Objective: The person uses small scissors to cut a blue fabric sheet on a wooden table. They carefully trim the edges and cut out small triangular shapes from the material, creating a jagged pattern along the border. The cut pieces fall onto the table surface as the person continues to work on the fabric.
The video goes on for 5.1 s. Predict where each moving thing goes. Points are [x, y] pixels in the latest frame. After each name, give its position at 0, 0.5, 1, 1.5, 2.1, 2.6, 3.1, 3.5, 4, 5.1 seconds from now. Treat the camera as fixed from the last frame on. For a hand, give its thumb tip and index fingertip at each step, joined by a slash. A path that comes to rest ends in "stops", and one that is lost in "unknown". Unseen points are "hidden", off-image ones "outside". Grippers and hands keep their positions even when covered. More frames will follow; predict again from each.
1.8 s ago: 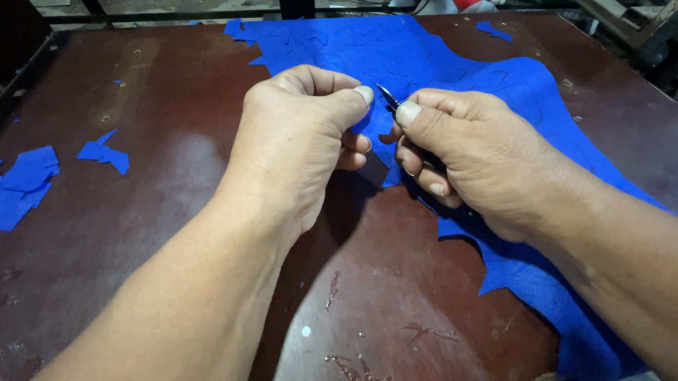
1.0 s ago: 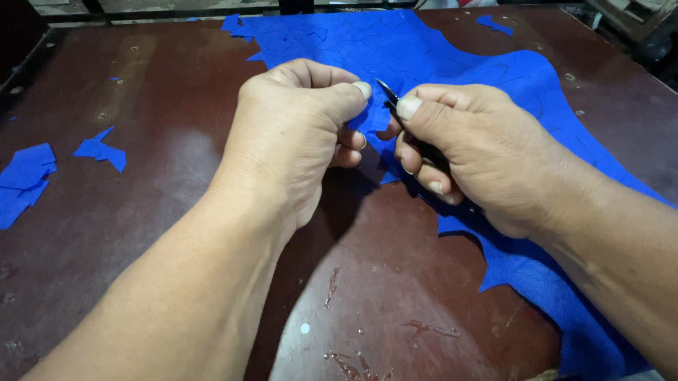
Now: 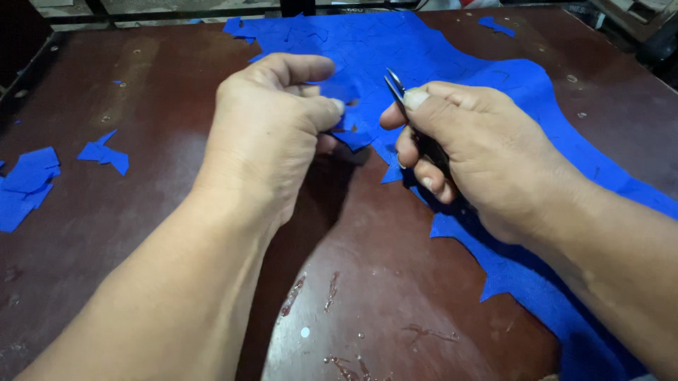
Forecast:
small black scissors: [424, 138] [458, 127] [451, 127] [453, 128] [433, 140] [421, 143] [431, 142] [418, 141] [424, 140] [433, 137]
notched blue fabric pentagon: [341, 101] [382, 139] [367, 132] [389, 133] [361, 98] [378, 104] [371, 99] [379, 106] [374, 103] [358, 92]
left hand: [337, 111]/[338, 68] [375, 128]/[375, 95] [361, 127]/[367, 89] [380, 133]/[384, 99] [357, 95]/[344, 75] [368, 95]/[347, 83] [361, 91]/[339, 81] [368, 97]/[351, 88] [366, 94]/[343, 85] [359, 97]/[339, 76]
right hand: [406, 92]/[388, 124] [421, 115]/[421, 90] [409, 122]/[410, 96] [413, 109]/[413, 91] [423, 88]/[388, 111] [404, 90]/[396, 154] [414, 85]/[389, 119] [401, 93]/[400, 148] [409, 90]/[395, 126] [420, 81]/[393, 112]

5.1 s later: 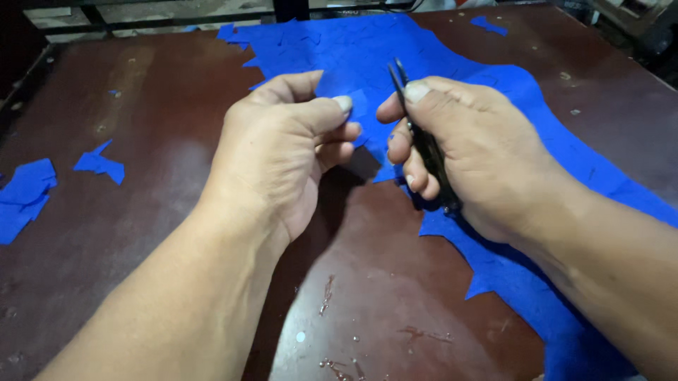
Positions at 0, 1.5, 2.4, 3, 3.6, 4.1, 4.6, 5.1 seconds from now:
small black scissors: [424, 140] [437, 115] [458, 92] [450, 97] stops
large blue fabric sheet: [445, 66] [445, 66] [418, 127] [412, 132] [414, 134] [415, 134] stops
notched blue fabric pentagon: [347, 97] [163, 149] [155, 166] [136, 166] hidden hidden hidden [20, 217]
bow-shaped blue fabric scrap: [100, 163] [100, 163] [100, 163] [83, 140] [94, 119] stops
left hand: [348, 102]/[329, 82] [138, 177]/[173, 144] [357, 159]/[324, 120] [182, 151]/[123, 143] [146, 210]/[55, 212] [153, 224]/[95, 173] [186, 224]/[126, 170] [320, 97]/[270, 91]
right hand: [409, 85]/[383, 116] [420, 63]/[398, 94] [439, 109]/[447, 83] [435, 115]/[451, 102] [435, 118]/[452, 107] [434, 118]/[450, 105] [433, 120]/[447, 105] [432, 121]/[447, 98]

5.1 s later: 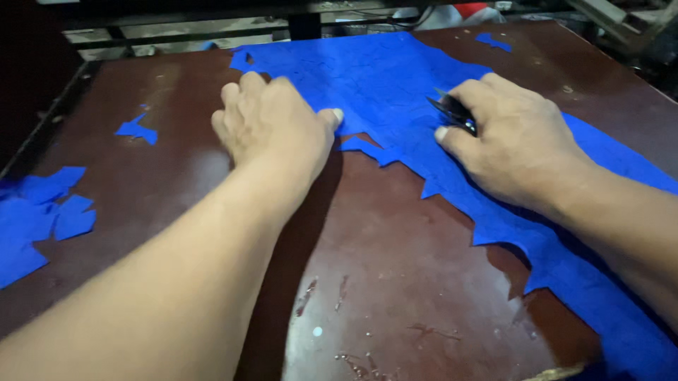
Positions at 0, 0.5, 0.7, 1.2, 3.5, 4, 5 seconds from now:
small black scissors: [456, 113] [453, 117] [449, 125] [447, 113] [433, 145] [426, 105] [454, 168]
large blue fabric sheet: [429, 146] [423, 149] [420, 144] [421, 146] [431, 169] [415, 161] [411, 150]
left hand: [336, 110]/[291, 105] [318, 96]/[309, 101] [287, 115]/[292, 109] [347, 148]/[318, 148] [322, 91]/[294, 118] [341, 124]/[306, 124] [338, 112]/[327, 116]
right hand: [441, 132]/[454, 111] [440, 137]/[445, 111] [431, 148]/[430, 120] [435, 135]/[434, 111] unknown

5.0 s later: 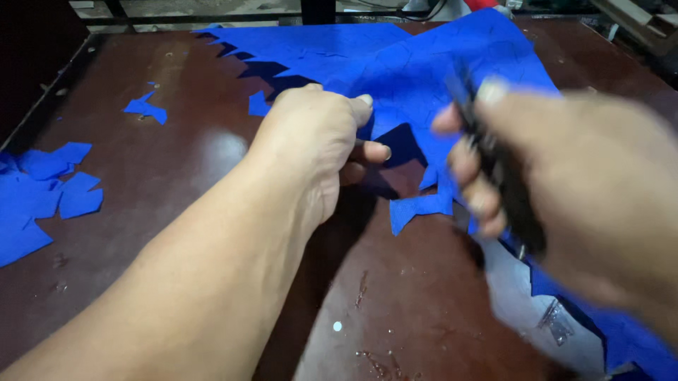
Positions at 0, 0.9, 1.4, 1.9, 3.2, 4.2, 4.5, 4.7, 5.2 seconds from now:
small black scissors: [494, 164] [519, 99] [443, 212] [508, 150] [509, 87] [525, 145] [523, 143] [528, 151] [472, 221]
large blue fabric sheet: [440, 143] [469, 138] [495, 130] [459, 118] [477, 117] [485, 98] [483, 96] [478, 97] [501, 106]
left hand: [363, 100]/[350, 103] [355, 83]/[348, 92] [372, 77]/[378, 93] [405, 99]/[376, 114] [382, 120]/[336, 108] [393, 106]/[360, 103] [395, 107]/[367, 108] [398, 108]/[364, 106] [396, 106]/[369, 109]
right hand: [494, 80]/[450, 115] [522, 64]/[501, 77] [443, 133]/[395, 167] [516, 99]/[485, 119] [500, 95]/[497, 93] [518, 105]/[485, 130] [516, 107]/[484, 133] [515, 112]/[480, 136] [447, 145]/[416, 174]

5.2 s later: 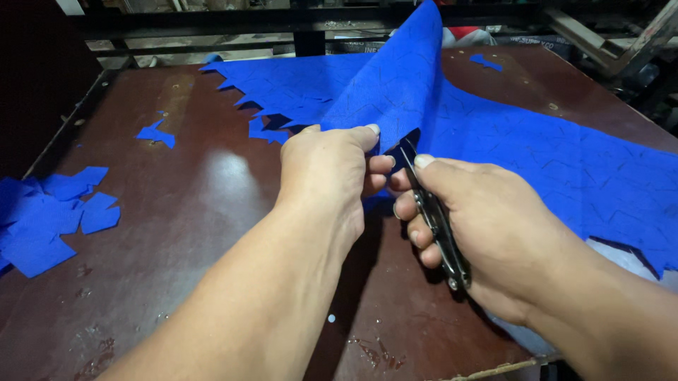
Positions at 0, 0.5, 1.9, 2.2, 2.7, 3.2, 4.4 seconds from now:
small black scissors: [434, 220] [422, 201] [421, 193] [421, 195] [420, 194] [420, 187] [442, 175]
large blue fabric sheet: [461, 125] [452, 127] [457, 126] [457, 126] [455, 126] [452, 124] [405, 107]
left hand: [373, 127]/[351, 130] [387, 131]/[357, 138] [391, 129]/[366, 141] [391, 128]/[367, 140] [389, 129]/[368, 141] [389, 128]/[368, 142] [353, 125]/[341, 123]
right hand: [415, 158]/[391, 184] [416, 152]/[396, 167] [413, 150]/[398, 163] [414, 148]/[400, 163] [410, 148]/[403, 167] [414, 135]/[409, 162] [409, 130]/[388, 167]

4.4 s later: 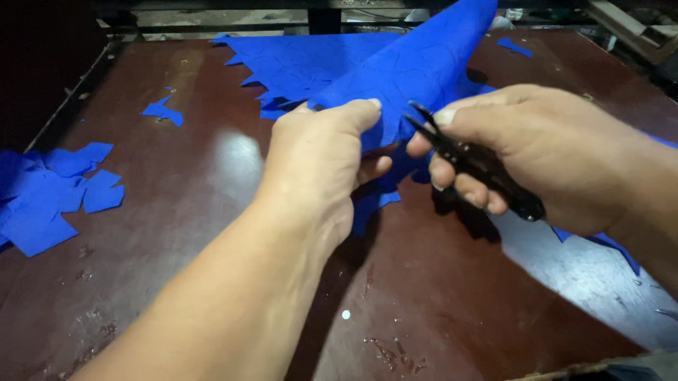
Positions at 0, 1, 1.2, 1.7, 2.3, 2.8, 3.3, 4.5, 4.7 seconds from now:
small black scissors: [475, 163] [434, 167] [432, 168] [431, 165] [424, 160] [426, 157] [468, 123] [439, 100] [438, 95]
large blue fabric sheet: [440, 85] [441, 89] [440, 90] [440, 88] [437, 83] [440, 79] [413, 133] [430, 148] [431, 148]
left hand: [380, 103]/[365, 101] [365, 118]/[360, 114] [366, 116]/[359, 114] [366, 111]/[359, 112] [371, 109]/[365, 110] [377, 110]/[365, 115] [376, 118]/[364, 113] [377, 131]/[359, 121] [377, 130]/[360, 121]
right hand: [441, 111]/[414, 152] [401, 120]/[390, 156] [399, 122]/[390, 154] [398, 122]/[396, 153] [391, 111]/[400, 143] [390, 108]/[402, 139] [433, 75]/[408, 118] [393, 93]/[408, 132] [393, 90]/[397, 127]

